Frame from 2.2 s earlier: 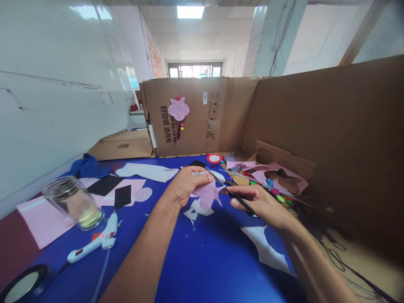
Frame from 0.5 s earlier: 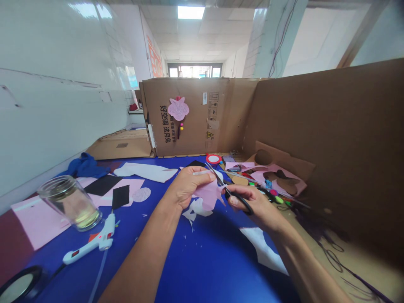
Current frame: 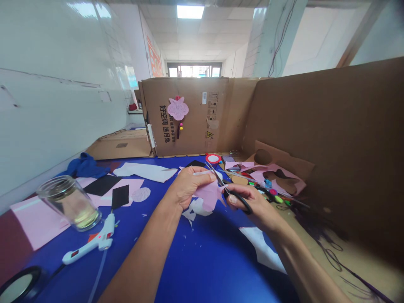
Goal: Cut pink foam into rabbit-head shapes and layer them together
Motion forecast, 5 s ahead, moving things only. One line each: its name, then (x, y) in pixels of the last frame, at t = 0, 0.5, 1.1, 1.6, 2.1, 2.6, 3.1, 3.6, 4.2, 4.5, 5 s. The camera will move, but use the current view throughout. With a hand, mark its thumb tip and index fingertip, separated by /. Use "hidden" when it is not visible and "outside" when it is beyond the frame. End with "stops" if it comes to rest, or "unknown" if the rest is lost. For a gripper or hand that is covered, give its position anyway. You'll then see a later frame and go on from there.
right hand: (226, 199)/(222, 200) (226, 199)/(218, 197) (228, 205)/(219, 200) (228, 204)/(225, 204) (228, 202)/(222, 198) (229, 202)/(220, 197) (229, 201)/(221, 197) (229, 201)/(221, 198) (229, 201)/(221, 197) (231, 205)/(223, 200) (231, 200)/(224, 195)

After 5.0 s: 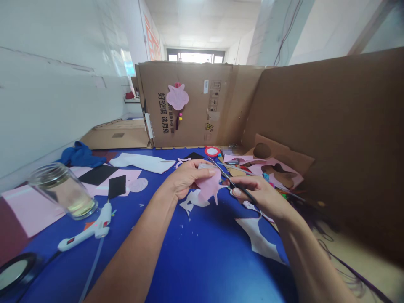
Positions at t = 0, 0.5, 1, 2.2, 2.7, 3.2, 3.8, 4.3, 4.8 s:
black-handled scissors: (231, 183) (239, 173) (240, 172) (217, 183) (215, 181) (217, 180) (216, 178) (211, 182) (210, 183)
pink foam rabbit-head piece: (209, 183) (219, 168) (217, 162) (194, 168) (191, 167) (193, 165) (188, 164) (184, 164) (185, 166)
left hand: (219, 172)/(215, 169) (211, 165)/(218, 172) (202, 164)/(214, 168) (205, 172)/(200, 168) (202, 174)/(197, 168) (203, 173)/(197, 164) (198, 172)/(190, 165) (195, 171)/(189, 168) (195, 172)/(190, 170)
right hand: (229, 192)/(222, 187) (234, 177)/(226, 175) (233, 172)/(227, 172) (211, 189)/(207, 183) (209, 190)/(206, 184) (215, 188)/(209, 185) (215, 188)/(206, 184) (208, 194)/(200, 188) (208, 192)/(197, 188)

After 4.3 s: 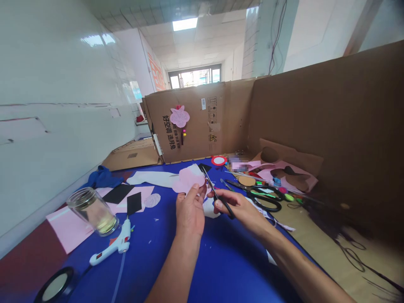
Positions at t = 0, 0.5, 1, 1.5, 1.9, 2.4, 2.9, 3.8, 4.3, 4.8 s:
left hand: (200, 184)/(195, 181) (200, 184)/(196, 183) (201, 185)/(196, 183) (200, 186)/(195, 183) (199, 186)/(193, 184) (196, 186)/(189, 185) (195, 186)/(186, 186) (197, 186)/(192, 185) stops
right hand: (212, 205)/(207, 199) (212, 203)/(204, 200) (212, 202)/(205, 200) (212, 203)/(205, 201) (212, 204)/(206, 202) (212, 207)/(206, 204) (213, 210)/(209, 207) (212, 210)/(209, 206) (213, 211)/(211, 208) (213, 209)/(210, 203)

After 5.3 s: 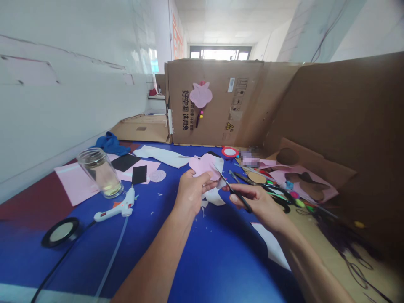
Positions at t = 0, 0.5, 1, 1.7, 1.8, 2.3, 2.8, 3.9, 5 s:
black-handled scissors: (230, 187) (230, 187) (231, 189) (232, 191) (232, 191) (233, 194) stops
left hand: (212, 173)/(208, 169) (213, 173)/(209, 167) (213, 174)/(209, 169) (214, 175)/(209, 171) (214, 176)/(209, 171) (213, 177)/(210, 172) (213, 179)/(210, 174) (213, 179)/(210, 175) (214, 180)/(214, 180)
right hand: (227, 198)/(221, 193) (227, 198)/(221, 193) (228, 200)/(221, 194) (229, 202)/(223, 199) (230, 203)/(223, 199) (231, 205)/(223, 198) (231, 206)/(224, 199) stops

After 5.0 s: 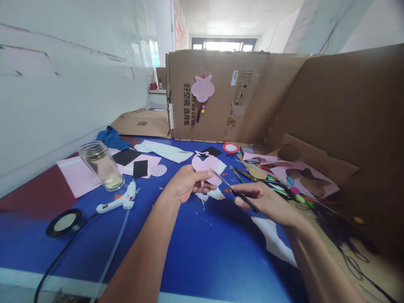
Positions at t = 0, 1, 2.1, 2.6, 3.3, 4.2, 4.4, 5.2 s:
pink foam rabbit-head piece: (209, 168) (210, 169) (211, 169) (212, 168) (212, 180) stops
right hand: (232, 201)/(224, 195) (233, 196)/(223, 191) (234, 192)/(223, 189) (236, 189)/(227, 191) (233, 195)/(222, 192) (234, 198)/(224, 193) stops

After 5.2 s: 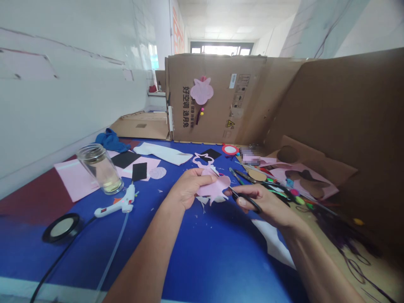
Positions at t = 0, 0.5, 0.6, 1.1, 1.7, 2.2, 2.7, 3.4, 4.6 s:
left hand: (220, 179)/(219, 178) (220, 174)/(219, 176) (220, 174)/(219, 176) (221, 174)/(219, 175) (220, 172)/(218, 175) stops
right hand: (235, 201)/(224, 195) (234, 199)/(223, 195) (233, 198)/(223, 195) (232, 197)/(226, 198) (233, 196)/(239, 206) (237, 194)/(231, 200) (235, 196)/(225, 197) (234, 195)/(237, 205) (233, 195)/(239, 206)

